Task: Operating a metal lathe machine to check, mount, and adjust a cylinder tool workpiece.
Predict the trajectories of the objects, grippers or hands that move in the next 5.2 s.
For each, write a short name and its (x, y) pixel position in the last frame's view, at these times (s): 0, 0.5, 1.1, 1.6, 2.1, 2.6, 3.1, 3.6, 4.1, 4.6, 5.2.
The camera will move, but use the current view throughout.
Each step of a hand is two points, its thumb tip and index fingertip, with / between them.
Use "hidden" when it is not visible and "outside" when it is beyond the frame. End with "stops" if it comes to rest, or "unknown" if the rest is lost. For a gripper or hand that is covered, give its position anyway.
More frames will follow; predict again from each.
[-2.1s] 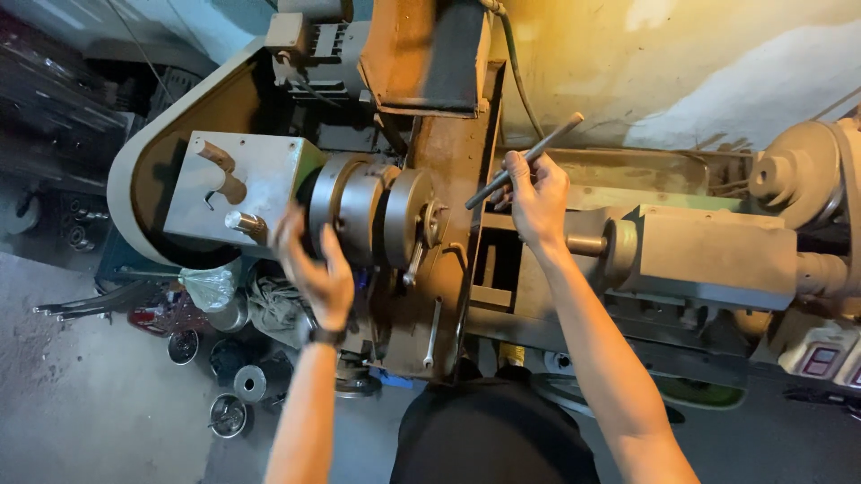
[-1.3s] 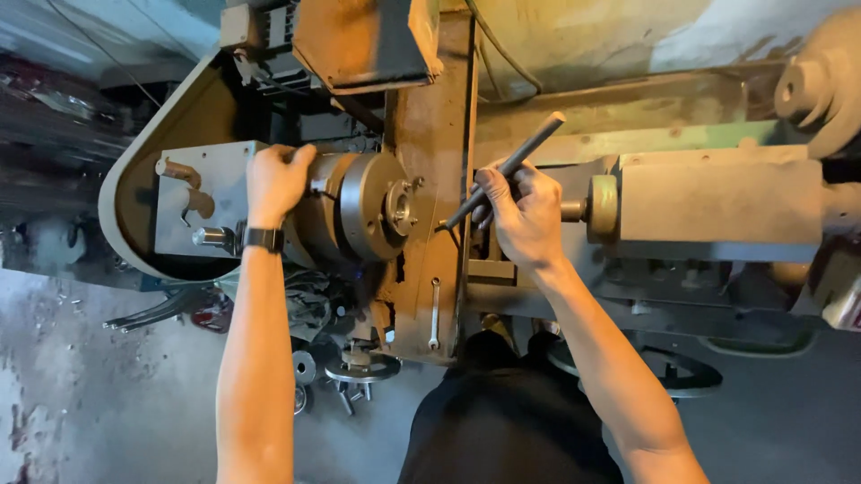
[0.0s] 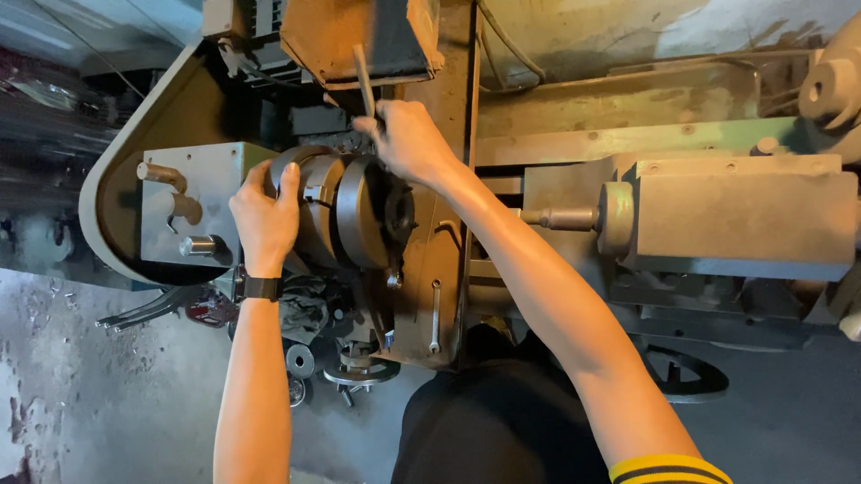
dark metal rod: (369, 101) (393, 91) (425, 124) (403, 306) (438, 320) (395, 333) stops
round lathe chuck with mounted workpiece: (339, 210) (339, 211) (338, 215) (358, 212) (355, 209) (355, 208) (339, 218) (334, 220) (333, 221) (321, 218) (340, 218)
small silver wrench: (436, 316) (436, 316) (436, 316) (436, 316) (436, 316) (451, 280) (422, 232) (424, 230) (417, 230) (442, 230) (417, 229)
left hand: (292, 168)/(272, 163) (285, 177)/(271, 172) (320, 287)/(292, 277) (319, 148)/(307, 156) (317, 149)/(303, 160) (315, 154)/(303, 166) (294, 182)/(281, 174) (292, 191)/(277, 180) (291, 191)/(277, 180) (291, 224)/(262, 208) (298, 179)/(289, 171)
right hand: (361, 121)/(368, 127) (379, 87)/(382, 94) (422, 100)/(424, 111) (437, 306)/(425, 298) (454, 272)/(458, 269) (455, 264)/(458, 257) (427, 234)/(431, 218) (426, 233)/(430, 221) (423, 232)/(423, 226) (447, 234)/(450, 220) (421, 234)/(424, 220)

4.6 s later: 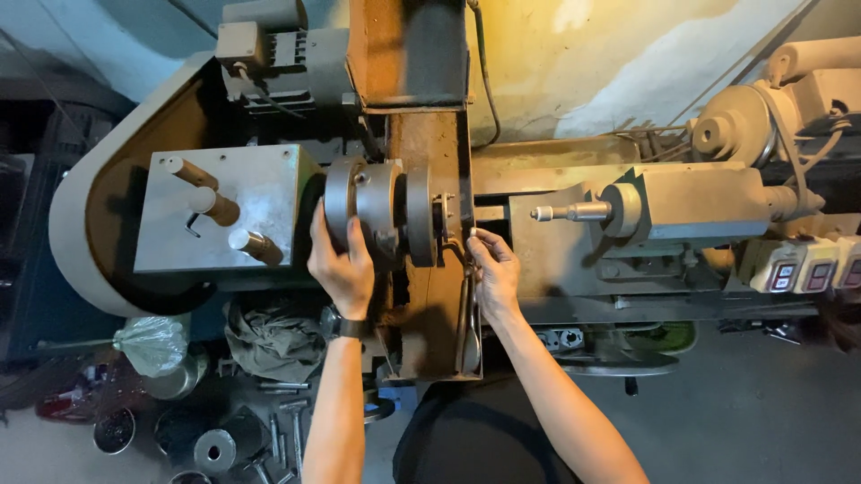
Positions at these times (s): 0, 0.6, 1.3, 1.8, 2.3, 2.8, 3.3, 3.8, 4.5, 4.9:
small silver wrench: (472, 238) (452, 236) (459, 232) (455, 231) (470, 241) (454, 236) (470, 240) (453, 235) (467, 243) (457, 237)
left hand: (352, 219)/(323, 202) (357, 178)/(338, 174) (355, 176)/(338, 169) (359, 177)/(339, 171) (358, 243)/(321, 225) (357, 181)/(335, 172) (352, 196)/(328, 180) (353, 187)/(323, 171) (350, 209)/(322, 192) (358, 198)/(328, 177)
right hand: (475, 242)/(473, 232) (455, 241)/(453, 231) (463, 236)/(462, 226) (458, 235)/(457, 226) (474, 242)/(472, 230) (458, 239)/(454, 232) (470, 243)/(468, 236) (457, 242)/(455, 230) (469, 245)/(467, 236) (461, 242)/(459, 232)

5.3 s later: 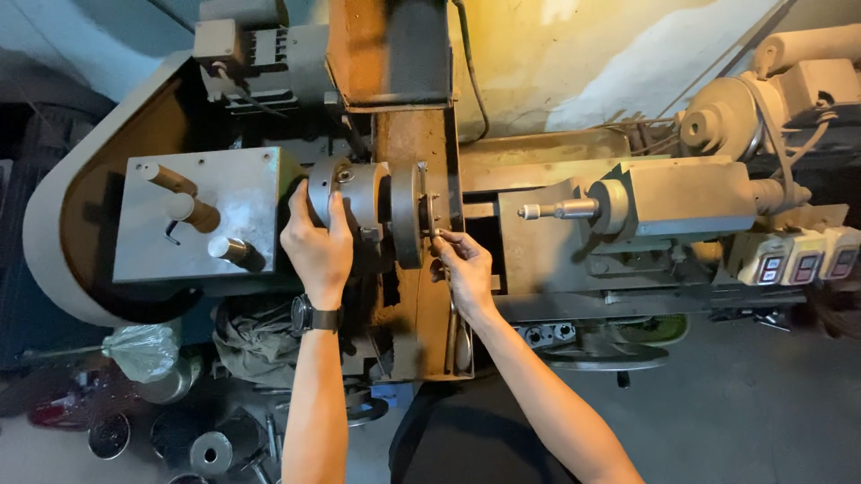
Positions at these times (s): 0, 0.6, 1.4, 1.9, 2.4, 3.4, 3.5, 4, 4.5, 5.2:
dark metal rod: (451, 323) (454, 326) (458, 329) (496, 317) (494, 308) (507, 291) (506, 293) (501, 294) (447, 297) (450, 293)
round lathe chuck with mounted workpiece: (370, 210) (372, 208) (366, 203) (343, 219) (342, 209) (352, 205) (364, 203) (373, 205) (361, 205) (391, 201)
small silver wrench: (436, 237) (441, 311) (448, 303) stops
left hand: (333, 193)/(307, 178) (333, 192)/(308, 176) (326, 184)/(304, 170) (327, 150)/(293, 163) (338, 279)/(303, 269) (327, 146)/(300, 150) (327, 171)/(297, 164) (320, 242)/(297, 224) (323, 148)/(299, 148) (305, 394)/(298, 406)
right hand: (439, 240)/(436, 234) (445, 286)/(449, 281) (447, 317)/(450, 312) (499, 334)/(493, 320) (478, 325)/(476, 324) (490, 302)/(486, 306) (489, 300)/(485, 304) (486, 301)/(481, 307) (449, 316)/(440, 310) (429, 352)/(421, 345)

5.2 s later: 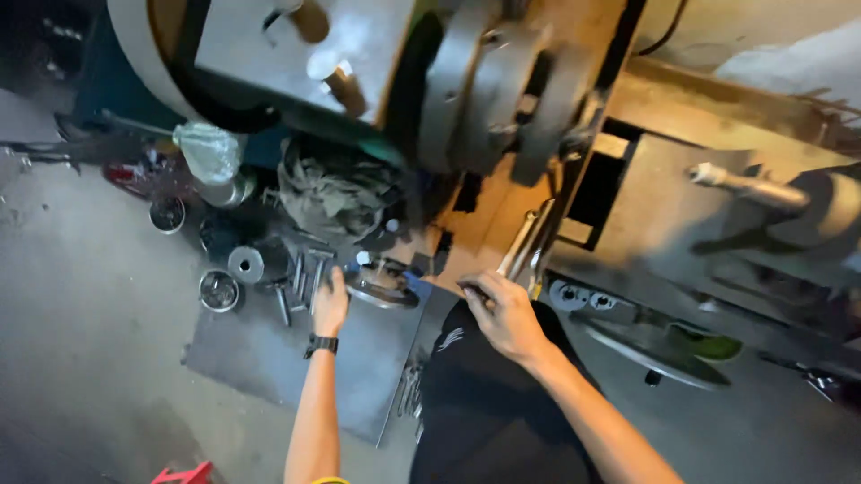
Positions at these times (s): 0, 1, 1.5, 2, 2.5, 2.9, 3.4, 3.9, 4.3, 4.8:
small metal handwheel with crank: (379, 288) (383, 286) (376, 281) (378, 284) (381, 292) (372, 297) (361, 302) stops
large spoked handwheel: (651, 351) (651, 351) (651, 351) (651, 351) (651, 351) (651, 351) (643, 368) (627, 354) (624, 365) (604, 356)
grinding spindle carriage with motor: (831, 242) (831, 242) (831, 242) (831, 242) (831, 242) (831, 242) (812, 236) (687, 199) (644, 209) (584, 193)
left hand: (336, 269)/(326, 275) (407, 312)/(406, 310) (374, 309)/(375, 307) (412, 322)/(410, 321) (396, 332)/(396, 327) (606, 358)/(605, 328) (585, 355)/(593, 345) (597, 344)/(594, 327) (595, 346)/(589, 327) (603, 366)/(587, 343)
right hand: (469, 292)/(464, 282) (411, 316)/(410, 300) (418, 312)/(418, 299) (424, 306)/(423, 293) (434, 307)/(436, 300) (629, 370)/(628, 365) (620, 409)/(600, 414) (620, 376)/(620, 373) (516, 353)/(518, 344) (615, 403)/(615, 399)

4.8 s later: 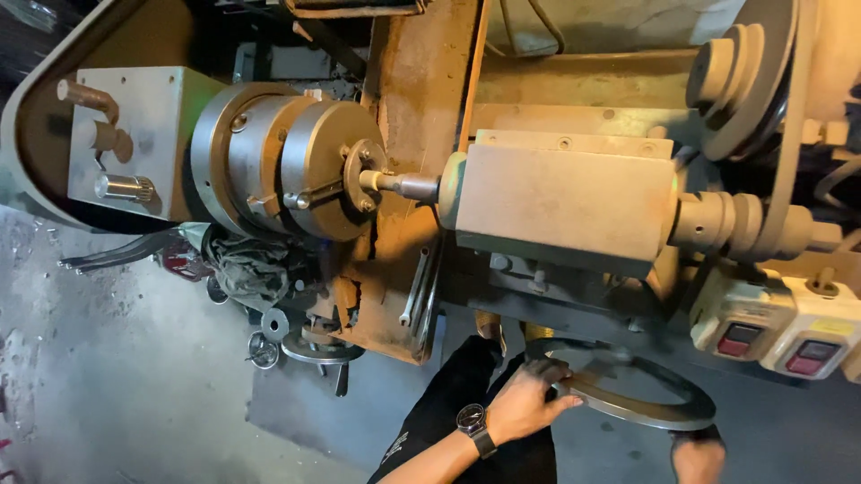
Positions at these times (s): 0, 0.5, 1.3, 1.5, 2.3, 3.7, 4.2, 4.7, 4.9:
dark metal rod: (426, 292) (426, 292) (426, 292) (426, 292) (435, 299) (497, 150) (460, 157) (464, 152) (479, 156)
round lathe chuck with mounted workpiece: (288, 167) (288, 167) (345, 155) (367, 150) (362, 158) (361, 171) (323, 170) (335, 171) (319, 172)
small metal handwheel with crank: (321, 348) (321, 348) (321, 348) (321, 348) (327, 347) (382, 345) stops
grinding spindle carriage with motor: (565, 202) (567, 196) (602, 196) stops
left hand: (578, 402)/(566, 375) (568, 402)/(565, 382) (283, 69)/(267, 53) (307, 77)/(295, 83) (312, 333)/(296, 323) (306, 93)/(301, 87) (283, 190)/(254, 163) (286, 106)/(273, 91) (285, 185)/(262, 159)
right hand: (675, 436)/(677, 430) (656, 433)/(653, 438) (446, 330)/(441, 316) (447, 322)/(449, 316) (435, 341)/(430, 317) (457, 157)/(465, 133) (419, 159)/(431, 147) (422, 154)/(439, 145) (430, 158)/(446, 149)

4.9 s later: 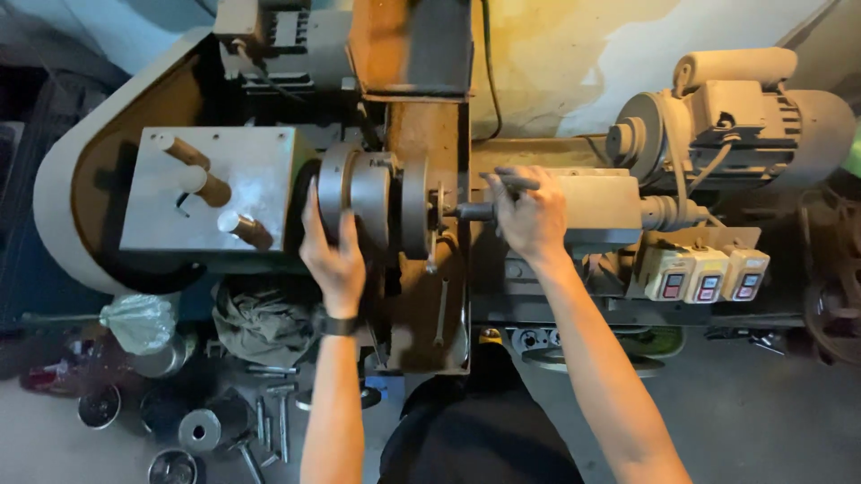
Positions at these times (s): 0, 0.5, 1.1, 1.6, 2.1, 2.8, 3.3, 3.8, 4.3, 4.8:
dark metal rod: (511, 180) (432, 350) (403, 366) (496, 171) (497, 164) (502, 164) (534, 220) (363, 379) (389, 358) (509, 180)
round lathe chuck with mounted workpiece: (378, 202) (360, 199) (360, 199) (371, 215) (376, 196) (374, 201) (355, 198) (355, 198) (355, 198) (377, 200)
small metal handwheel with crank: (361, 398) (361, 398) (334, 396) (344, 399) (344, 399) (344, 399) (344, 399) (306, 397) (318, 393) (349, 397)
left hand: (349, 213)/(324, 193) (279, 410)/(249, 420) (303, 390)/(294, 401) (359, 189)/(342, 166) (343, 170)/(318, 158) (352, 167)/(330, 169) (304, 379)/(287, 371) (299, 390)/(271, 402) (296, 380)/(265, 396) (358, 139)/(336, 146)
right hand: (487, 180)/(494, 175) (418, 353)/(415, 352) (392, 378)/(386, 375) (478, 171)/(480, 167) (481, 166)/(484, 167) (485, 161)/(489, 162) (509, 210)/(506, 208) (353, 391)/(350, 385) (377, 367)/(374, 361) (488, 180)/(491, 175)

